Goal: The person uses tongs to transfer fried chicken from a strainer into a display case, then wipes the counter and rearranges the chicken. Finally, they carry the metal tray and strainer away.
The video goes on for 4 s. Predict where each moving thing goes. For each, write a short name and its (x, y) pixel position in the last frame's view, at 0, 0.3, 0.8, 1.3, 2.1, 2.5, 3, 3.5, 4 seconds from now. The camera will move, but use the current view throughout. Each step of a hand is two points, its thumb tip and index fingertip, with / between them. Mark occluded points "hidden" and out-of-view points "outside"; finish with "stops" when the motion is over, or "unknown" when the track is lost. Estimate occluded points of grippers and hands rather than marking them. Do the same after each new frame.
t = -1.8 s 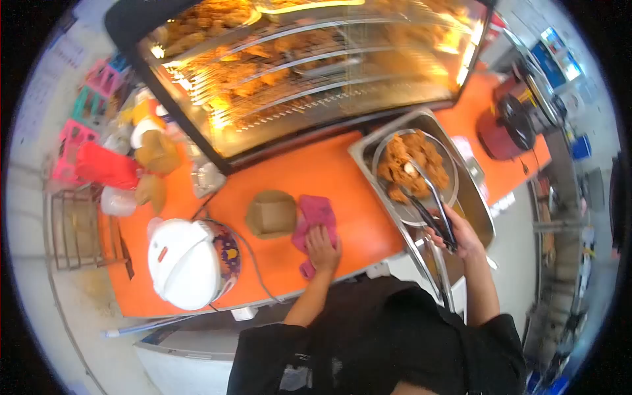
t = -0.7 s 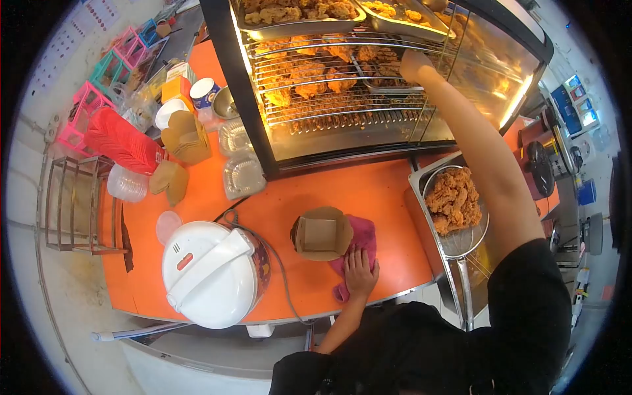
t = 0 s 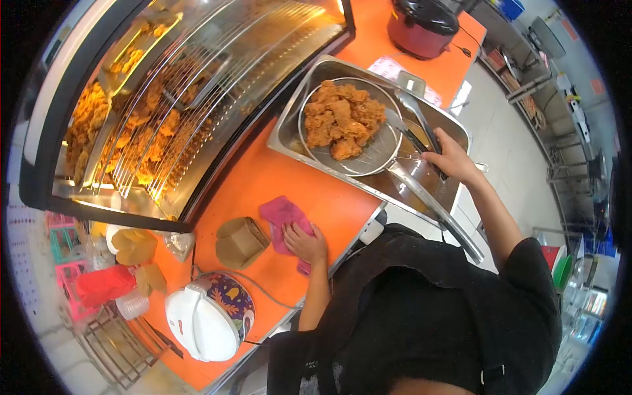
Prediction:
metal tongs with black grips: (419, 128) (403, 144) (379, 137) (382, 153) (398, 168) (397, 168) (315, 132) (173, 91) (372, 104)
fried chicken piece: (346, 148) (346, 148) (346, 148) (346, 148) (359, 161) (358, 163) (263, 111) (171, 79) hidden
right hand: (424, 154)/(426, 142) (416, 165)/(415, 148) (383, 153)/(390, 148) (387, 142)/(386, 164) (416, 185)/(414, 172) (397, 163)/(402, 171) (339, 126)/(335, 151) (168, 84)/(172, 95) (388, 114)/(382, 109)

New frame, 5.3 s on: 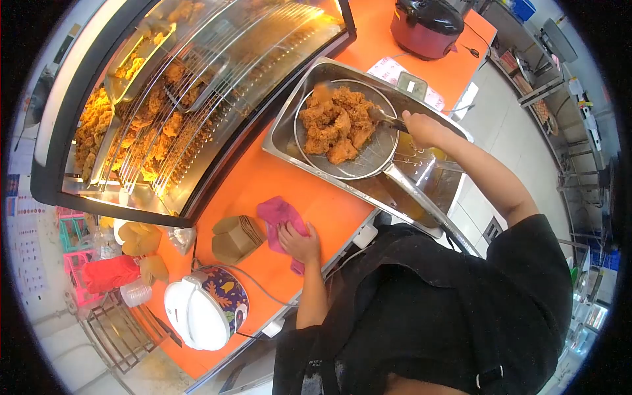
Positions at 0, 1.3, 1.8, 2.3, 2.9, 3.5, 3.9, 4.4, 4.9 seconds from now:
metal tongs with black grips: (391, 120) (357, 110) (246, 144) (186, 161) (172, 144) (336, 143) (389, 119) (379, 119) (417, 112)
large fried chicken piece: (357, 111) (306, 88) (204, 128) (155, 152) (157, 119) hidden hidden hidden hidden
fried chicken piece: hidden hidden hidden hidden hidden hidden (363, 132) (360, 116) (375, 90)
right hand: (420, 138)/(410, 120) (381, 124)/(374, 91) (270, 161)/(264, 151) (191, 157)/(200, 166) (165, 138)/(170, 145) (354, 155)/(352, 140) (423, 132)/(416, 117) (396, 122)/(398, 110) (437, 116)/(436, 136)

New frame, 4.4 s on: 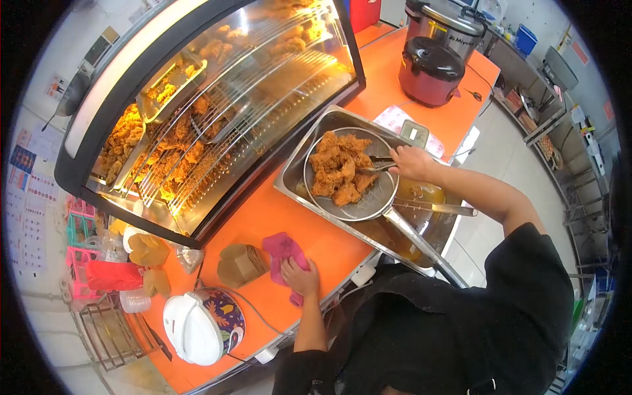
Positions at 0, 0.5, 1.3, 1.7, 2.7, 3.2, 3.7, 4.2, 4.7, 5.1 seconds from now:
metal tongs with black grips: (380, 164) (412, 157) (179, 202) (182, 212) (392, 202) (277, 191) (187, 187) (215, 166) (216, 186) (211, 195)
fried chicken piece: (362, 161) (374, 138) (163, 201) hidden hidden hidden hidden hidden hidden hidden
fried chicken piece: hidden hidden hidden hidden (368, 197) (232, 186) (156, 198) (185, 212) (185, 212) (181, 216)
right hand: (395, 167)/(398, 156) (429, 160)/(430, 179) (183, 200)/(203, 203) (192, 221)/(194, 214) (400, 199)/(413, 206) (294, 193)/(300, 207) (196, 185)/(206, 185) (232, 173)/(236, 166) (232, 187)/(228, 174) (213, 188)/(227, 191)

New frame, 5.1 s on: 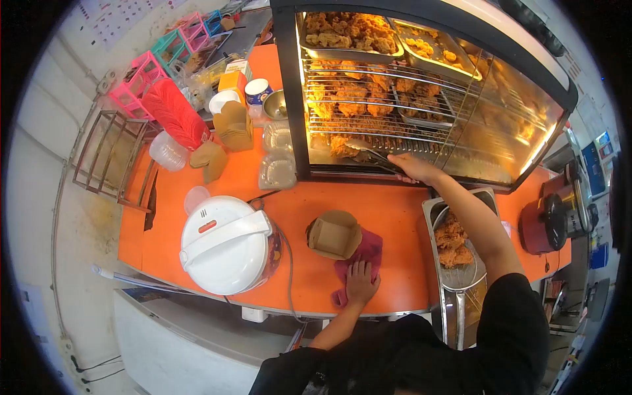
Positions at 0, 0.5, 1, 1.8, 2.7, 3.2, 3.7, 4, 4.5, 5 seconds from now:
metal tongs with black grips: (375, 158) (361, 129) (384, 130) (465, 281) (431, 200) (409, 135) (492, 278) (474, 275) (493, 261) (398, 121)
fried chicken piece: (343, 147) (332, 121) (351, 114) stops
fried chicken piece: (455, 260) (455, 260) (455, 260) (455, 260) (409, 170) (382, 118) stops
fried chicken piece: (465, 256) (465, 256) (465, 256) (465, 256) (465, 256) (465, 256) (465, 256) (462, 258) (479, 223) (386, 99)
right hand: (388, 157)/(390, 170) (375, 136)/(379, 139) (395, 147)/(401, 135) (464, 298)/(466, 294) (445, 214)/(434, 228) (414, 154)/(420, 153) (490, 295)/(495, 290) (475, 292)/(478, 289) (501, 271)/(492, 285) (402, 130)/(405, 141)

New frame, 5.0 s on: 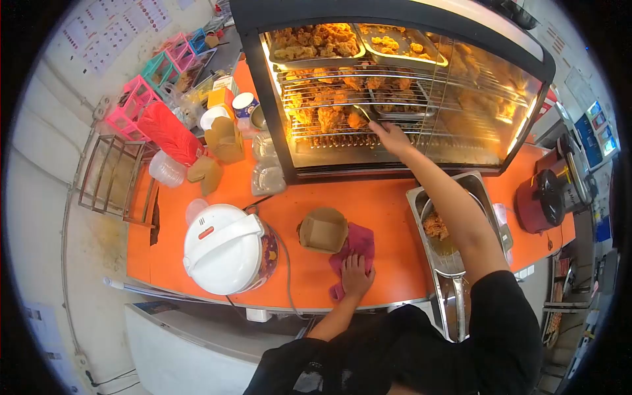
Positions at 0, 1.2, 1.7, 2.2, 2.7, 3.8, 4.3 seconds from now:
metal tongs with black grips: (372, 118) (459, 258) (459, 266) (449, 212) (412, 134) (485, 241) (486, 238)
fried chicken piece: (435, 227) (435, 227) (438, 234) (425, 167) (413, 97) hidden hidden
right hand: (377, 125)/(382, 136) (463, 255)/(457, 261) (471, 267)/(460, 279) (462, 228)/(450, 240) (411, 148)/(398, 151) (480, 260)/(484, 256) (492, 228)/(485, 246)

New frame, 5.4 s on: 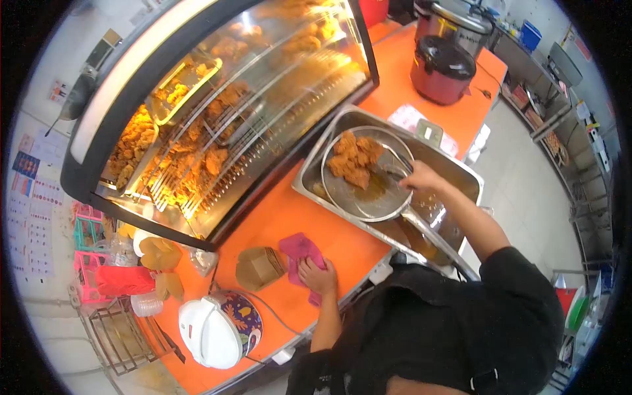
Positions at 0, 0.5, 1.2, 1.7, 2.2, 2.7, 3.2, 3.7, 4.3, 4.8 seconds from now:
metal tongs with black grips: (396, 168) (400, 172) (386, 166) (396, 160) (194, 188) (166, 178) (351, 156) (365, 170) (362, 185) (264, 166)
fried chicken piece: (369, 149) (369, 149) (369, 155) (368, 140) (171, 196) (161, 186) hidden hidden hidden hidden
fried chicken piece: hidden hidden hidden (338, 168) (338, 168) (338, 168) (338, 168) (340, 167) (337, 183) (230, 163)
right hand: (402, 184)/(404, 177) (408, 190)/(412, 179) (398, 189)/(403, 177) (407, 167)/(406, 185) (201, 183)/(223, 198) (182, 177)/(186, 172) (361, 167)/(365, 170) (383, 186)/(384, 175) (367, 183)/(380, 196) (280, 164)/(294, 185)

